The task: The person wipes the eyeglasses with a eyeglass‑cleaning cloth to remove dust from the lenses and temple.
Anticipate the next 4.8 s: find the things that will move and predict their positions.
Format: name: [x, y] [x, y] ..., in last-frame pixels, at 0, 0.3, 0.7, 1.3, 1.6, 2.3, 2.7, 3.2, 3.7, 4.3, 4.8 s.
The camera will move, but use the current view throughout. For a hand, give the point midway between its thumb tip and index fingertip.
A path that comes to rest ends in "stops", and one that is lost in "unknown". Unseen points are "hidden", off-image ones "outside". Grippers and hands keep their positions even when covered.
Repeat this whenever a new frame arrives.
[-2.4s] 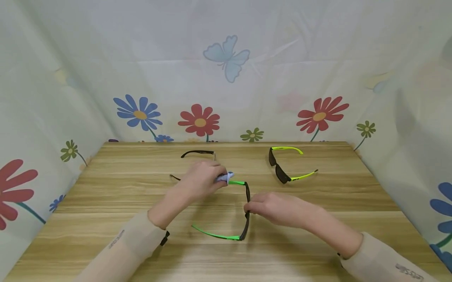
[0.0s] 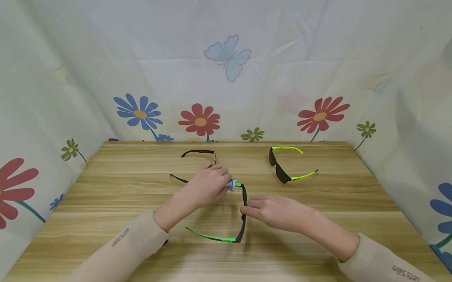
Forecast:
light blue cleaning cloth: [231, 185] [223, 183] [210, 180] [211, 172] [221, 172] [238, 182] [240, 185] [231, 182] [218, 180] [203, 178] [203, 178]
sunglasses with green temples: [242, 214] [244, 210] [251, 204] [252, 202] [248, 206] [245, 211] [244, 214] [245, 211] [251, 205] [264, 188] [259, 184]
left hand: [232, 184] [225, 182] [212, 180] [215, 171] [224, 171] [241, 181] [243, 182] [235, 180] [223, 178] [207, 174] [208, 175]
right hand: [251, 209] [254, 206] [263, 201] [264, 201] [258, 204] [253, 208] [252, 210] [253, 206] [262, 202] [273, 189] [266, 188]

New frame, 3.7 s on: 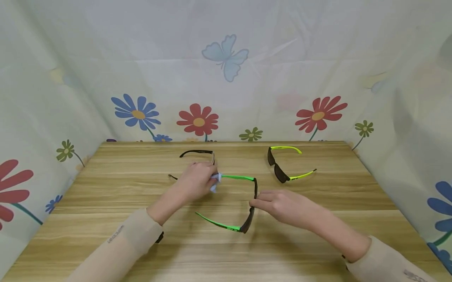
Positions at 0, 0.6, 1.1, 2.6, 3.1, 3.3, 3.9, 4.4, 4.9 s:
light blue cleaning cloth: [216, 180] [202, 178] [202, 178] [203, 181] [204, 182] [204, 182] [204, 183] [201, 185] [201, 185]
sunglasses with green temples: [249, 205] [262, 188] [257, 184] [243, 168] [239, 164] stops
left hand: [221, 179] [205, 174] [206, 175] [209, 178] [210, 179] [209, 180] [209, 181] stops
right hand: [261, 202] [271, 189] [265, 187] [250, 170] [244, 165] [246, 163] [268, 162] [289, 164] [294, 179]

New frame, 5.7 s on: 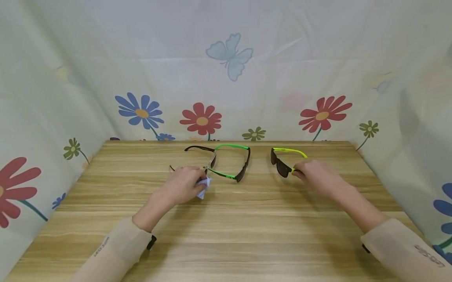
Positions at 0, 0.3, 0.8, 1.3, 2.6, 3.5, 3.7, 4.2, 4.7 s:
light blue cleaning cloth: [204, 186] [205, 185] [209, 183] [217, 179] [232, 173] [237, 173] [235, 171] [226, 167] [233, 170]
sunglasses with yellow temples: [282, 164] [282, 162] [277, 158] [267, 155] [235, 161] [236, 165] stops
left hand: [210, 184] [212, 182] [216, 180] [223, 178] [235, 170] [240, 170] [237, 168] [229, 165] [235, 168]
right hand: [297, 176] [299, 173] [297, 168] [289, 168] [255, 173] [255, 173] [257, 172] [259, 171] [256, 174]

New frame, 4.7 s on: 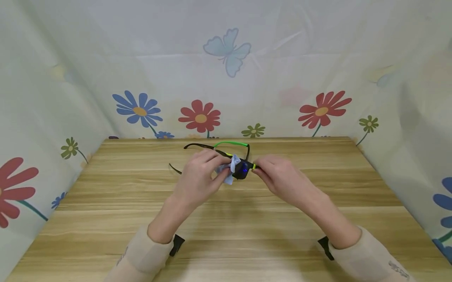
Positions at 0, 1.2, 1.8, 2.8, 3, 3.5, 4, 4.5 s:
light blue cleaning cloth: [232, 168] [235, 170] [227, 166] [236, 170] [234, 169] [213, 156] [217, 159] [210, 157]
left hand: [234, 166] [238, 167] [230, 163] [240, 168] [236, 166] [217, 154] [220, 156] [214, 155]

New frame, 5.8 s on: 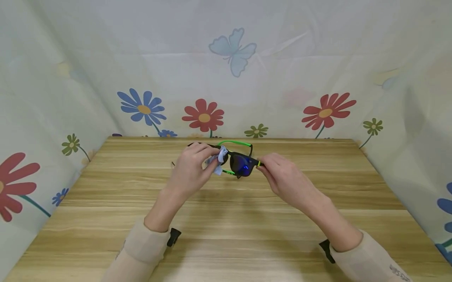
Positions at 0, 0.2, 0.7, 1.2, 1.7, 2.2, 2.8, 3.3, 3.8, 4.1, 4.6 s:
light blue cleaning cloth: [221, 158] [219, 157] [213, 158] [221, 159] [232, 166] [230, 178] [231, 179] [235, 179] [235, 183] [237, 182] [243, 178]
sunglasses with yellow temples: [234, 161] [234, 161] [237, 161] [239, 167] [239, 172] [239, 179] [239, 177] [239, 177] [241, 175] [243, 171] [233, 175]
left hand: [224, 156] [222, 156] [218, 155] [225, 156] [237, 165] [236, 173] [235, 173] [235, 173] [237, 176] [241, 176] [246, 176]
right hand: [260, 168] [261, 168] [266, 168] [266, 172] [264, 178] [267, 179] [265, 170] [268, 165] [269, 169] [270, 169] [262, 178]

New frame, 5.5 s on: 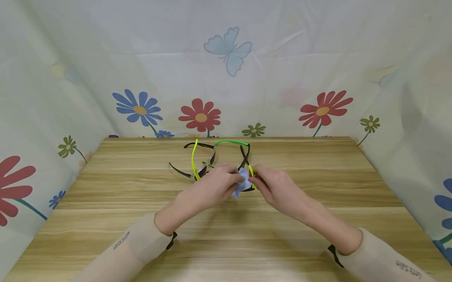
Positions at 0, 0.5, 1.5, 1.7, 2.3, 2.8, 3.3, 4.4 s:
light blue cleaning cloth: [242, 182] [243, 186] [244, 181] [244, 184] [245, 181] [245, 184] [240, 173] [229, 168]
sunglasses with yellow temples: [225, 177] [225, 176] [224, 176] [225, 176] [224, 177] [225, 176] [233, 172] [234, 173]
left hand: [245, 183] [248, 186] [246, 182] [247, 183] [247, 182] [249, 184] [242, 175] [227, 175]
right hand: [252, 178] [252, 177] [251, 179] [253, 178] [252, 179] [252, 179] [259, 177] [261, 178]

